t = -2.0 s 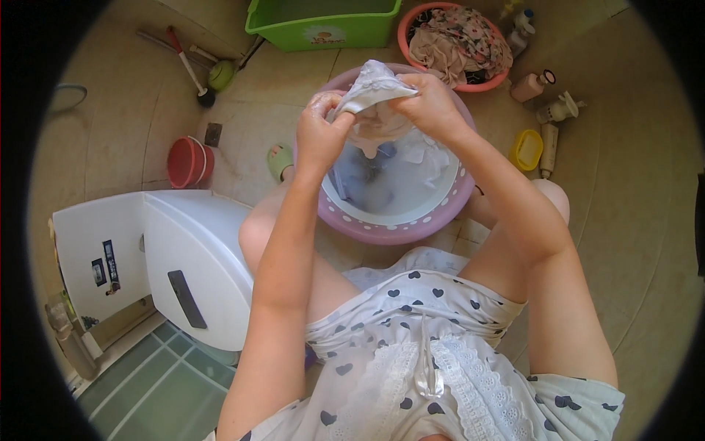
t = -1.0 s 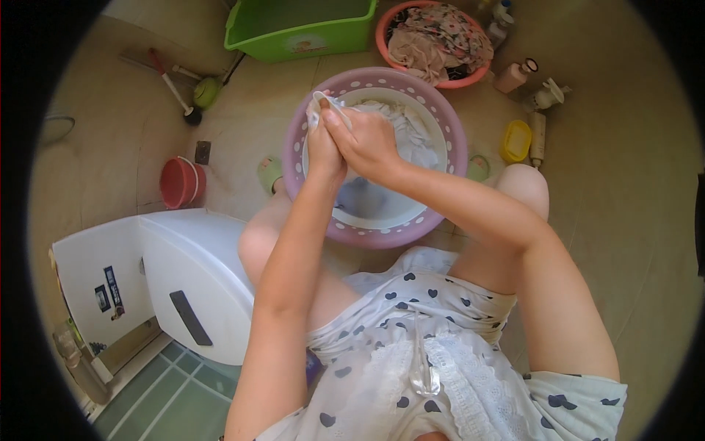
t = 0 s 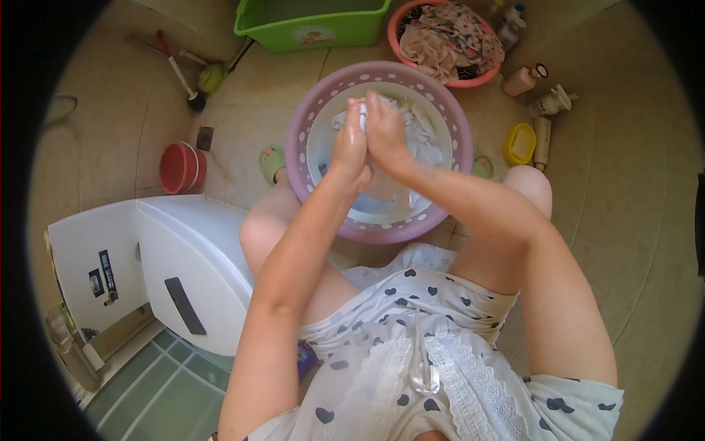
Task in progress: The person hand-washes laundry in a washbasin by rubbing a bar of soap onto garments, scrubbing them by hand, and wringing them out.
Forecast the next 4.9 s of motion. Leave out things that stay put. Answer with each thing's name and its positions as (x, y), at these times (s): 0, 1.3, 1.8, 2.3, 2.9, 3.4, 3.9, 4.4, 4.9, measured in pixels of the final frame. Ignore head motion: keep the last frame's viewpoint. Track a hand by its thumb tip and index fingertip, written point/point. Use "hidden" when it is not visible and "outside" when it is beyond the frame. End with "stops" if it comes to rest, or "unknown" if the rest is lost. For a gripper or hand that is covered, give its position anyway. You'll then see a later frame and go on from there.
small white garment: (363, 119) (369, 108) (372, 123) (389, 114) (396, 104) (392, 95) (384, 102) (382, 113) (373, 104)
left hand: (350, 95)/(375, 101) (340, 96)/(364, 92) (364, 95)/(371, 91) (361, 105)/(362, 96) (370, 111)/(368, 94) (378, 128)/(376, 113) (366, 126)/(367, 112) (374, 113)/(369, 94) (374, 93)/(380, 103)
right hand: (370, 99)/(366, 100) (351, 94)/(367, 111) (361, 84)/(365, 91) (376, 102)/(376, 85) (392, 87)/(387, 66) (403, 83)/(388, 55) (396, 89)/(378, 64) (392, 82)/(385, 67) (400, 81)/(402, 76)

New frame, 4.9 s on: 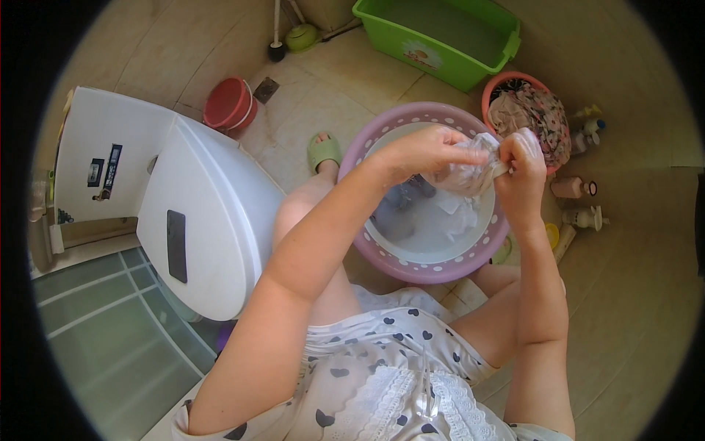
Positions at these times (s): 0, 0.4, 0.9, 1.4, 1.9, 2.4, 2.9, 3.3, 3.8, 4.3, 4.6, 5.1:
small white garment: (471, 165) (459, 189) (467, 160) (476, 144) (476, 148) (492, 161) (487, 154) (477, 164) (485, 170) (484, 172) (477, 170) (477, 165)
left hand: (482, 160)/(475, 166) (481, 145)/(486, 160) (468, 135)/(476, 135) (468, 120)/(470, 126) (456, 107)/(457, 126) (480, 158)/(477, 151) (491, 183)/(487, 164) (472, 165)/(477, 148) (447, 175)/(464, 168) (455, 149)/(466, 153) (450, 126)/(462, 135) (441, 120)/(449, 126)
right hand: (502, 159)/(508, 158) (491, 167)/(498, 172) (500, 150)/(481, 164) (510, 138)/(494, 139) (517, 138)/(501, 137) (522, 136)/(506, 137) (506, 141)/(494, 136) (505, 139)/(489, 139) (528, 136)/(511, 132) (518, 150)/(501, 137) (512, 152)/(502, 136) (501, 163)/(492, 142)

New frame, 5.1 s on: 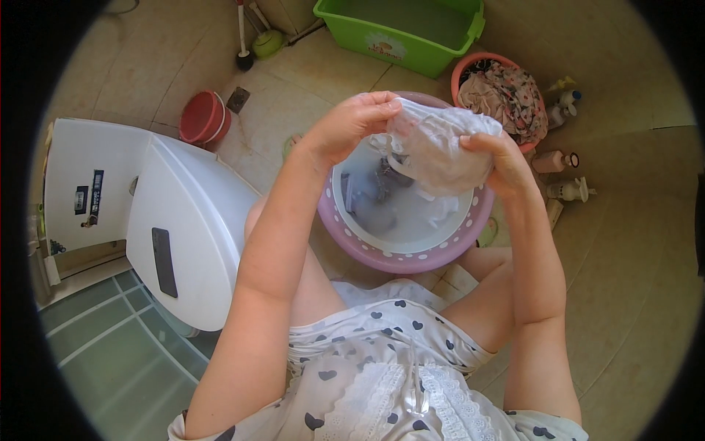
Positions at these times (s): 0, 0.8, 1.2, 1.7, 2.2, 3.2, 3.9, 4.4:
small white garment: (441, 146) (436, 141) (438, 143) (443, 140) (445, 135) (401, 138) (419, 148) (419, 136)
left hand: (398, 105)/(407, 111) (409, 104)/(414, 117) (415, 116)/(425, 119) (430, 122)/(437, 125) (422, 144)/(436, 124) (395, 115)/(404, 116) (418, 139)/(426, 145) (415, 125)/(429, 133)
right hand: (465, 141)/(456, 121) (474, 130)/(455, 120) (479, 119)/(452, 110) (488, 110)/(464, 100) (484, 133)/(461, 114) (410, 149)/(404, 142) (399, 191)/(407, 188) (420, 151)/(406, 149)

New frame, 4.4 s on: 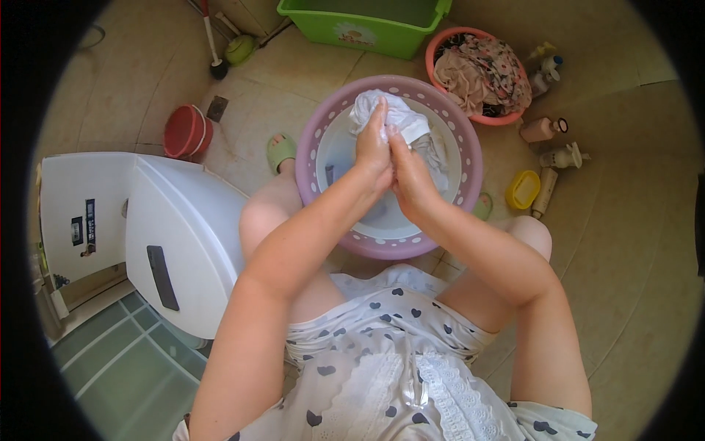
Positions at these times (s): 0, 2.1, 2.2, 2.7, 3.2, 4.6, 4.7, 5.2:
small white garment: (392, 117) (393, 143) (388, 138) (389, 152) (397, 158) (379, 120) (384, 116) (382, 135)
left hand: (386, 106)/(402, 112) (367, 105)/(395, 104) (367, 105)/(394, 102) (366, 114)/(397, 121) (389, 119)/(404, 125) (390, 120)/(405, 128) (396, 121)/(411, 123) (397, 134)/(414, 134)
right hand: (393, 132)/(381, 132) (416, 102)/(394, 114) (420, 107)/(392, 116) (376, 137)/(382, 136) (413, 104)/(403, 110) (365, 157)/(377, 143) (387, 129)/(403, 119) (408, 124)/(408, 109)

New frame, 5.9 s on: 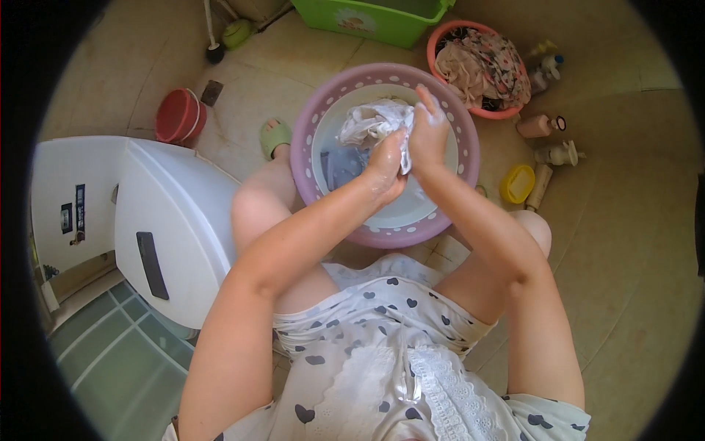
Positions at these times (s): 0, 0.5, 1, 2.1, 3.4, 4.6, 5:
small white garment: (383, 123) (382, 132) (393, 121) (381, 112) (395, 128) (380, 116) (400, 124)
left hand: (394, 120)/(414, 122) (398, 121)/(420, 123) (380, 93)/(414, 110) (387, 102)/(414, 115) (384, 105)/(404, 117) (366, 101)/(388, 101) (391, 120)/(405, 122)
right hand: (417, 111)/(414, 97) (397, 139)/(399, 125) (390, 137)/(395, 113) (379, 144)/(392, 141) (396, 98)/(400, 103) (363, 136)/(376, 122) (406, 94)/(405, 89)

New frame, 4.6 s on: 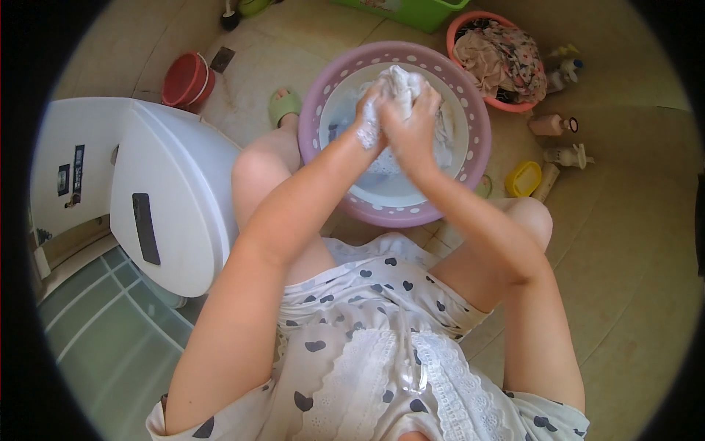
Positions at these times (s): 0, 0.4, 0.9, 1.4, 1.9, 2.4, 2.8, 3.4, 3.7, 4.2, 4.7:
small white garment: (399, 90) (418, 102) (416, 104) (415, 108) (411, 105) (415, 92) (405, 98) (411, 106) (393, 125) (394, 132) (376, 163)
left hand: (386, 75)/(408, 78) (409, 97)/(423, 100) (413, 86)/(431, 101) (400, 86)/(431, 99) (416, 67)/(419, 65) (403, 71)/(413, 85) (429, 95)/(440, 103) (408, 86)/(433, 100) (397, 80)/(412, 93) (382, 114)/(385, 119) (362, 168)/(365, 153)
right hand: (381, 108)/(396, 95) (428, 72)/(427, 69) (416, 77)/(425, 82) (401, 98)/(416, 93) (432, 90)/(422, 87) (427, 74)/(429, 56) (417, 94)/(426, 96) (417, 119)/(428, 105) (400, 135)/(406, 119) (405, 126)/(418, 128) (391, 166)/(394, 166)

